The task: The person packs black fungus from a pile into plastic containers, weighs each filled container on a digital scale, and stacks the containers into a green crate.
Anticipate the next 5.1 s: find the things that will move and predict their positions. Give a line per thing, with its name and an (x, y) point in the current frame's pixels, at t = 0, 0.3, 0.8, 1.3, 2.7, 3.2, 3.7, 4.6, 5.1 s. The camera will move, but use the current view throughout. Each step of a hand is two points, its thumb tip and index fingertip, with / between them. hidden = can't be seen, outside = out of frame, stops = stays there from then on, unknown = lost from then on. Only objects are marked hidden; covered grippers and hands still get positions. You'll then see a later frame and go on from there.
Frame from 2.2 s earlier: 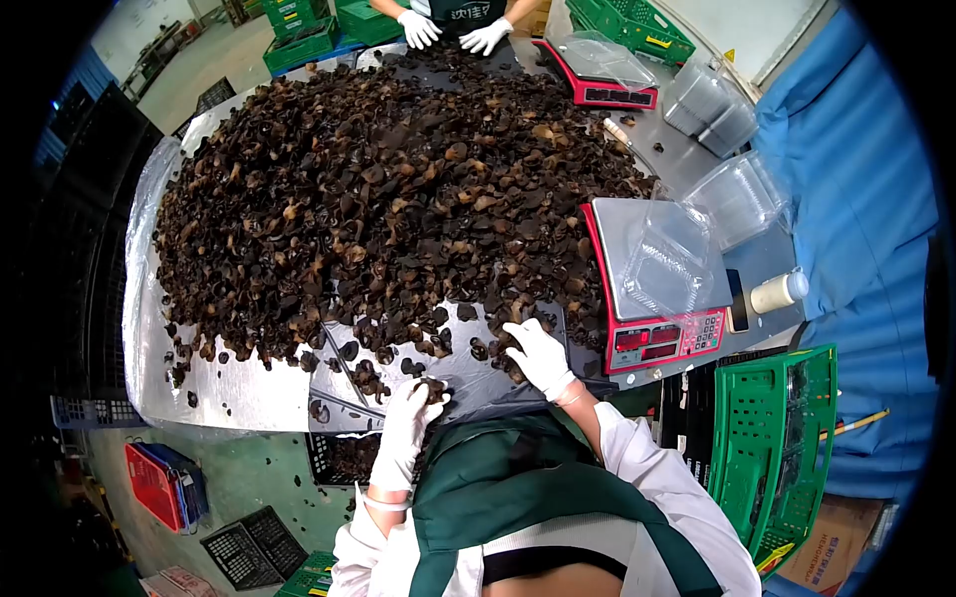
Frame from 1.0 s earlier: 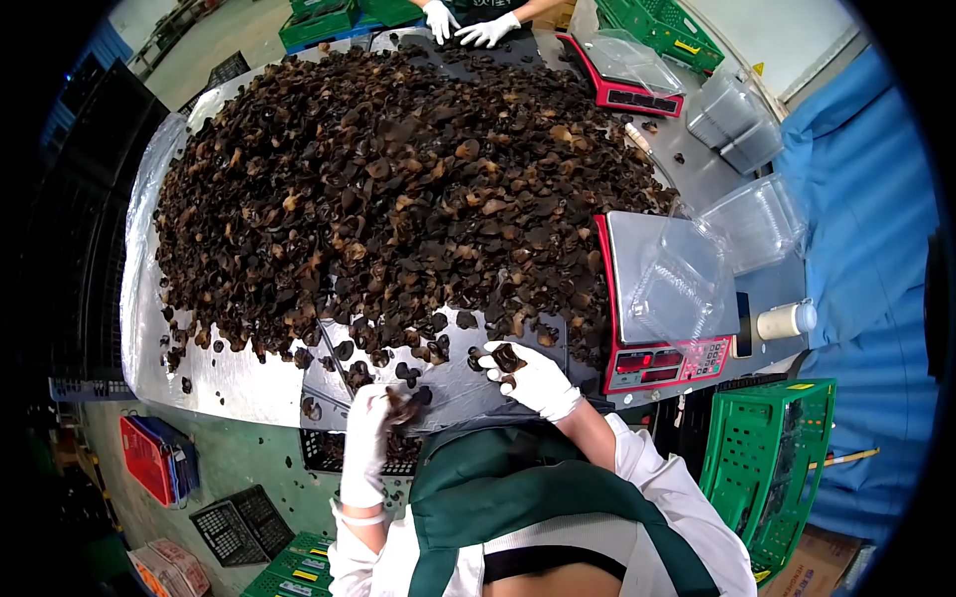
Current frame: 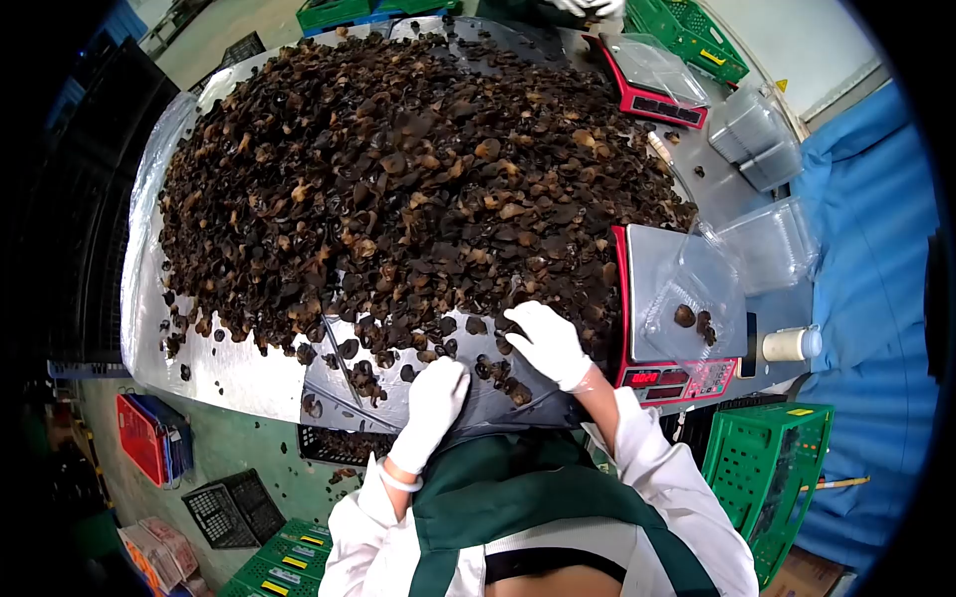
handful of black fungus: hidden hidden hidden (488, 360) (474, 368) (513, 339) (564, 335) (686, 327) (686, 327)
left hand: (464, 377)/(459, 376) (374, 445)/(367, 449) (419, 364)/(419, 343) (449, 390)/(442, 364) (459, 393)/(459, 370) (410, 349)/(430, 339) (472, 321)/(497, 297) (651, 302)/(659, 297) (470, 400)/(482, 386)
right hand: (513, 337)/(513, 315) (491, 351)/(492, 341) (486, 358)/(482, 353) (502, 345)/(499, 335) (485, 386)/(469, 354) (527, 306)/(492, 306) (608, 307)/(572, 286) (757, 316)/(746, 308) (718, 339)/(721, 330)

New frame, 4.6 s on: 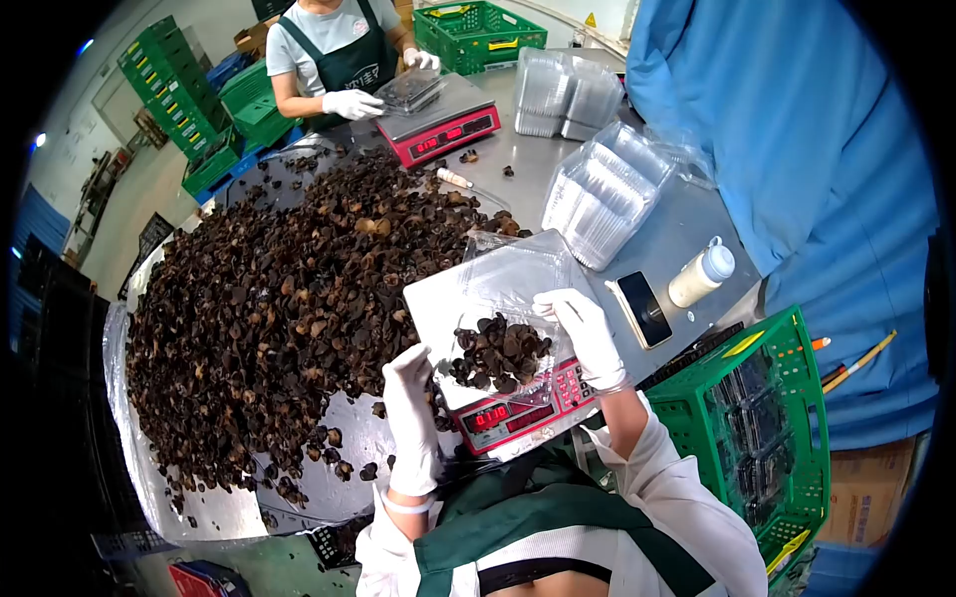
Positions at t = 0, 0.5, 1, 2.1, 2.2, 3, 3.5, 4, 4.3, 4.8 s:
left hand: (384, 369)/(416, 352) (329, 486)/(346, 473) (325, 493)/(342, 483) (299, 500)/(287, 491) (312, 506)/(301, 496) (276, 515)/(280, 504) (276, 540)/(284, 529) (271, 526)/(274, 510) (276, 515)/(280, 506) (287, 511)/(284, 504)
right hand: (552, 306)/(539, 303) (528, 351)/(528, 339) (515, 344)/(515, 340) (297, 472)/(288, 468) (306, 472)/(303, 470) (308, 490)/(303, 478) (289, 497)/(257, 469) (282, 473)/(281, 473) (284, 479)/(269, 467) (290, 484)/(288, 487)

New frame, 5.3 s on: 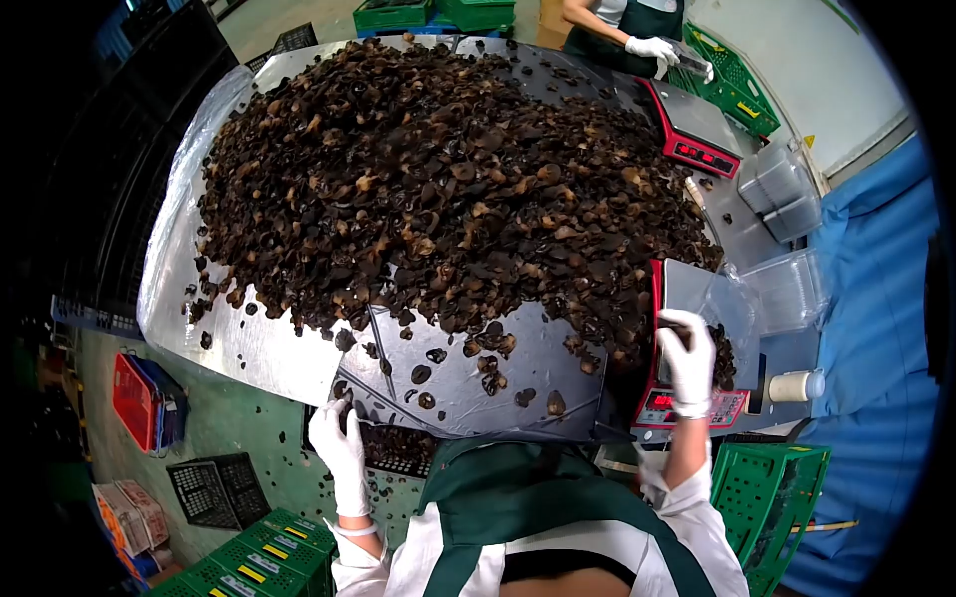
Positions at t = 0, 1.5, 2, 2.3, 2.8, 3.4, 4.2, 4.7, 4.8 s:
small handful of black fungus: hidden hidden hidden hidden (505, 382) (602, 374) (713, 354) hidden hidden
left hand: (354, 411)/(346, 402) (494, 402)/(504, 378) (460, 401)/(464, 383) (370, 400)/(384, 389) (383, 387)/(397, 371) (505, 369)/(516, 361) (457, 410)/(452, 401) (356, 380)/(346, 369) (389, 345)/(374, 322)
right hand: (657, 334)/(661, 318) (521, 397)/(522, 386) (478, 363)/(468, 353) (444, 356)/(435, 343) (492, 373)/(475, 370) (642, 352)/(620, 348) (551, 416)/(553, 396) (485, 359)/(483, 306) (488, 313)/(495, 249)

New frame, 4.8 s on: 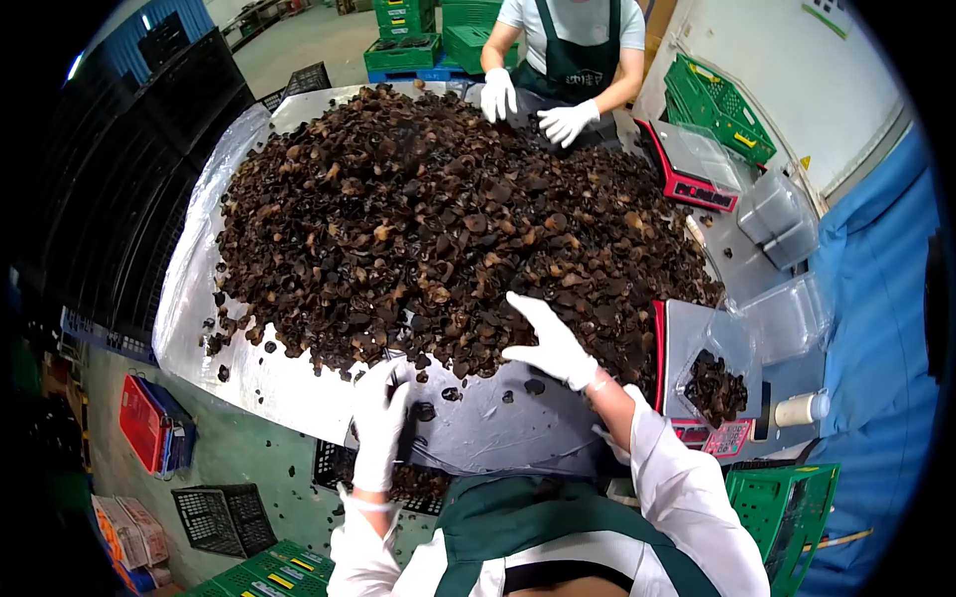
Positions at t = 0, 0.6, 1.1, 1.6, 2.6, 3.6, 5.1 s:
left hand: (407, 387)/(393, 365) (486, 379)/(486, 355) (501, 442)/(493, 410) (469, 452)/(467, 425) (544, 407)/(544, 386) (396, 439)/(392, 420) (707, 404)/(719, 385)
right hand: (500, 358)/(506, 298) (516, 379)/(498, 347) (548, 428)/(544, 387) (580, 428)/(577, 421) (572, 414)/(578, 399) (568, 397)/(569, 385) (780, 397)/(760, 379)

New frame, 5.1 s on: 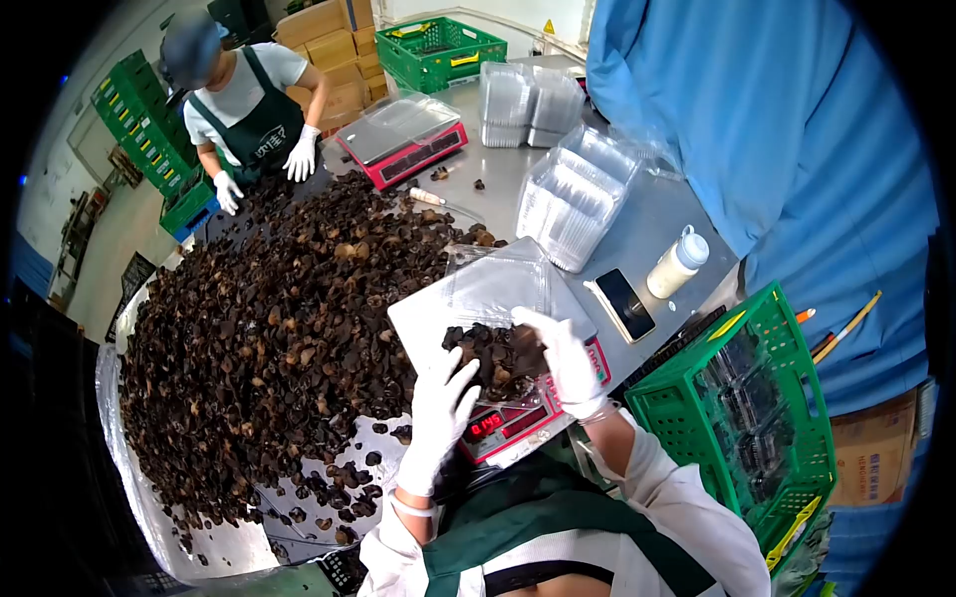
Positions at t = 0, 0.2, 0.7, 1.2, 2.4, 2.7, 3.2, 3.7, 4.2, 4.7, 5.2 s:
clear plastic clamshell container: (499, 328) (497, 327) (497, 328) (497, 328) (497, 438) (501, 449) (804, 399) (764, 399) hidden hidden hidden
clear plastic clamshell container: hidden hidden hidden hidden hidden hidden hidden hidden (564, 196) (586, 141) (461, 313)
small clump of black fungus: hidden hidden hidden hidden hidden hidden (471, 380) (511, 375) (475, 460) (419, 445) (468, 333)
left hand: (473, 388)/(471, 363) (465, 386)/(464, 371) (461, 366)/(446, 345) (359, 377)/(356, 360) (433, 432)/(426, 422) (430, 421)/(427, 411) (497, 386)/(494, 363) (492, 362)/(508, 354) (452, 463)/(463, 444) (418, 464)/(401, 435) (445, 382)/(421, 350)
right hand: (562, 323)/(522, 320) (561, 329)/(528, 325) (604, 311)/(592, 301) (583, 313)/(577, 289) (541, 412)/(540, 378) (557, 404)/(558, 372) (803, 423)/(842, 394) (826, 398)/(833, 387) (581, 213)/(586, 209) (608, 175)/(620, 182) (515, 386)/(522, 365)

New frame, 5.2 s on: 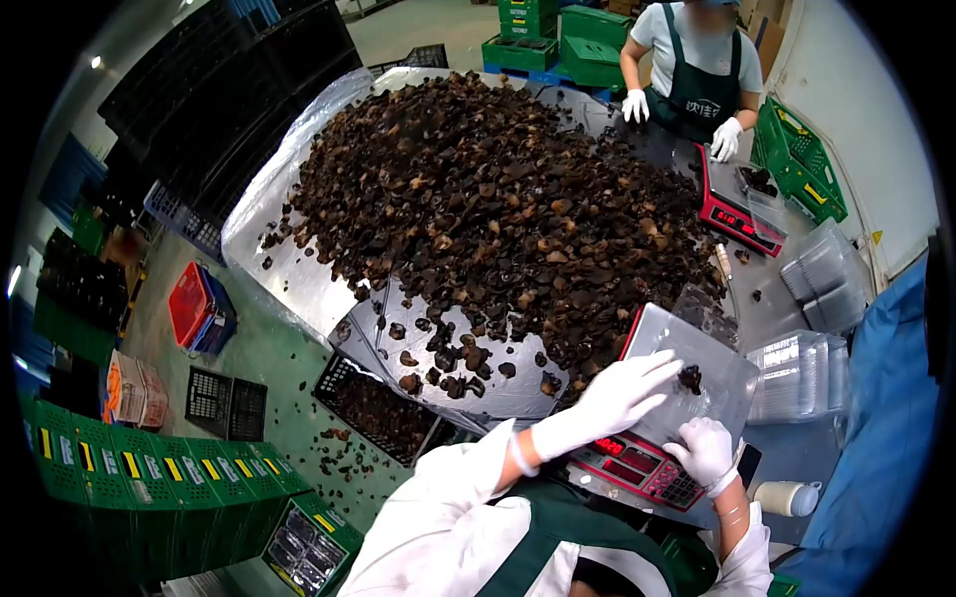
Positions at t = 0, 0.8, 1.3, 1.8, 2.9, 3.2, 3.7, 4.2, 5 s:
handful of black fungus: (456, 364) (456, 364) (456, 362) (457, 364) (680, 389) (693, 408) (679, 399) stops
left hand: (655, 397)/(672, 362) (440, 367)/(434, 322) (439, 382)/(449, 338) (433, 384)/(441, 355) (659, 352)/(670, 348) (689, 399)/(698, 385) (384, 369)/(383, 355) (450, 357)/(450, 328) (308, 362)/(312, 346)
right hand: (666, 448)/(684, 442) (493, 342)/(483, 320) (444, 382)/(460, 337) (439, 391)/(445, 355) (695, 404)/(709, 386) (695, 415)/(711, 402) (568, 367)/(573, 350) (464, 325)/(474, 307) (339, 371)/(344, 344)

